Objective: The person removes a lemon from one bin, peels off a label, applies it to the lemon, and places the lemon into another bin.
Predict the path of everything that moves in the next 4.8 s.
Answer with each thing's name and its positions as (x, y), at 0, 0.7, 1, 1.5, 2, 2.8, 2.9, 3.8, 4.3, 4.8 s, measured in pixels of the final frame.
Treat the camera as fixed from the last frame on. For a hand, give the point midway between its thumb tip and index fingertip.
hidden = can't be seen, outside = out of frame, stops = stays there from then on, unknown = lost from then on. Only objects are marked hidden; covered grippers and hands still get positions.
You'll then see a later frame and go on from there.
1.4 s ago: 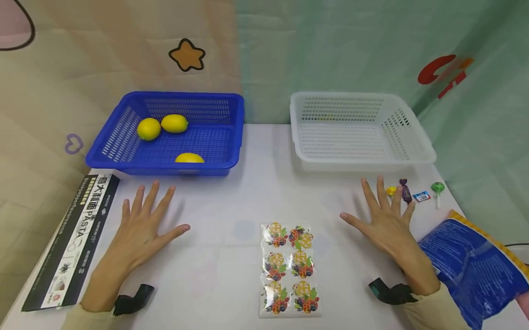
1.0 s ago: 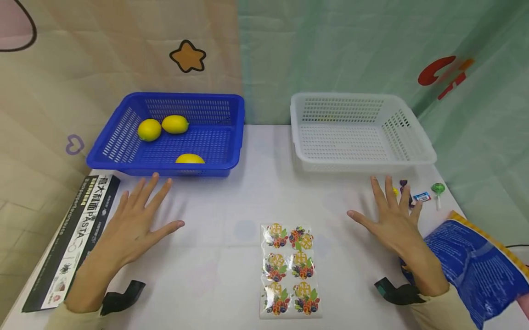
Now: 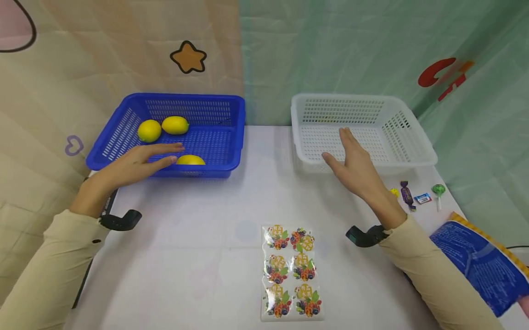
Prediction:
yellow lemon: (191, 161) (197, 159) (203, 158) (197, 150) (207, 140) (271, 167) (274, 174) (280, 187) (279, 191) (280, 194)
sheet of fruit stickers: (292, 273) (292, 273) (292, 273) (292, 273) (292, 273) (292, 273) (292, 273) (292, 273) (292, 273) (292, 262)
left hand: (176, 156) (190, 157) (195, 156) (192, 148) (199, 139) (267, 167) (271, 172) (276, 186) (279, 189) (280, 190)
right hand: (332, 141) (235, 144) (228, 147) (228, 147) (232, 147) (272, 166) (275, 172) (285, 189) (298, 224) (299, 234)

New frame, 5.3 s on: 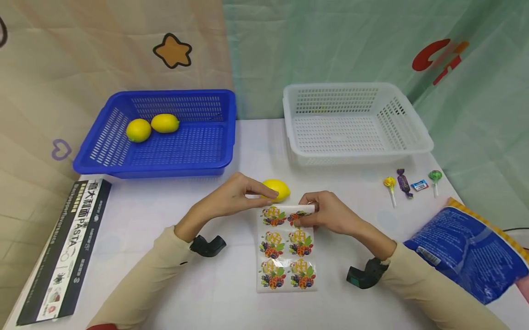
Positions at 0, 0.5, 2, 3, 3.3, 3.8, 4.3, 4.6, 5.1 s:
yellow lemon: (276, 190) (276, 190) (277, 190) (277, 198) (280, 196) (282, 190) (281, 180) (281, 177) (278, 173)
sheet of fruit stickers: (287, 247) (282, 245) (278, 269) stops
colorful fruit sticker: (274, 216) (273, 213) (271, 202) (273, 201) (277, 199) (281, 194) (281, 184) (281, 180) (278, 176)
colorful fruit sticker: (298, 219) (297, 216) (292, 238) stops
left hand: (272, 202) (272, 210) (267, 198) (271, 194) (275, 193) (277, 192) (280, 185) (281, 180) (279, 176)
right hand: (295, 223) (295, 220) (269, 194) (262, 202) (266, 199) (272, 192) (274, 181) (280, 178) (381, 120)

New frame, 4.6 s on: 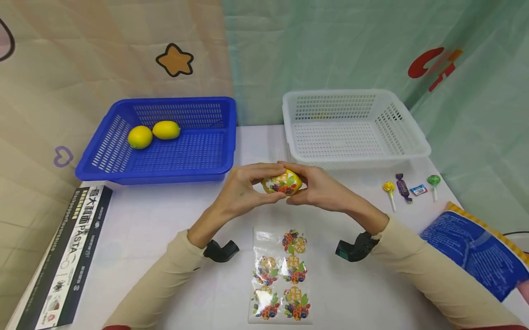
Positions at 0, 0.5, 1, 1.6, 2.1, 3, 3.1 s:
yellow lemon: (282, 182) (280, 177) (303, 148) (317, 149) (308, 154) stops
colorful fruit sticker: (282, 184) (280, 180) (303, 150) (321, 150) (310, 154) stops
left hand: (282, 185) (280, 180) (306, 148) (321, 149) (317, 147) (141, 105) (134, 105)
right hand: (280, 182) (379, 125) (418, 135) stops

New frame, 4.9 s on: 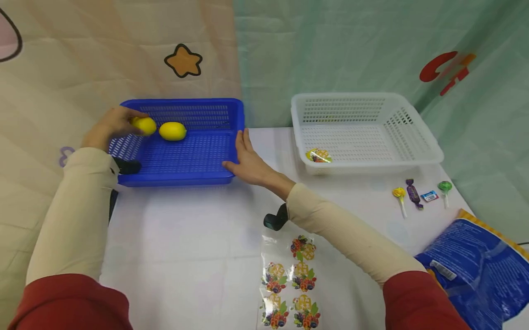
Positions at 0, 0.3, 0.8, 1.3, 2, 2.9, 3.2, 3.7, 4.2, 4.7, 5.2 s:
yellow lemon: (145, 126) (145, 120) (186, 128) (249, 153) (280, 185) (278, 190) (278, 194) stops
sheet of fruit stickers: (289, 281) (289, 281) (289, 281) (289, 281) (289, 281) (289, 281) (288, 271) (281, 258) (281, 258) (281, 275) (280, 276)
colorful fruit sticker: (303, 248) (303, 248) (303, 248) (303, 248) (303, 248) (303, 248) (301, 240) (290, 225) (288, 224) (283, 214) (274, 206)
left hand: (139, 122) (142, 116) (179, 126) (241, 152) (276, 183) (276, 189) (277, 190) (288, 209) (285, 216) (279, 207) (274, 200)
right hand: (229, 145) (229, 145) (232, 145) (248, 150) (280, 183) (299, 243) (301, 243) (291, 228) (295, 237) (304, 247) (285, 199)

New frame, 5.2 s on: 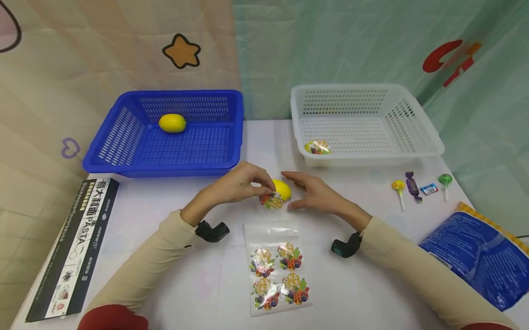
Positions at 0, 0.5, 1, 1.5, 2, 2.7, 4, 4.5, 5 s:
yellow lemon: (279, 190) (276, 195) (278, 198) (278, 195) (281, 194) (285, 186) (281, 169) (291, 150) (323, 123)
colorful fruit sticker: (272, 199) (271, 198) (275, 200) (278, 195) (283, 192) (284, 186) (278, 168) (289, 150) (324, 123)
left hand: (271, 193) (276, 192) (282, 194) (276, 192) (277, 198) (288, 187) (282, 170) (293, 152) (327, 123)
right hand: (284, 192) (270, 200) (268, 201) (270, 195) (272, 194) (281, 188) (445, 122) unknown

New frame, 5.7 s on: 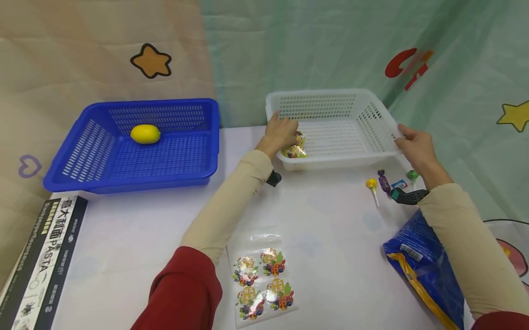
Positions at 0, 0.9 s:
left hand: (295, 141) (277, 116)

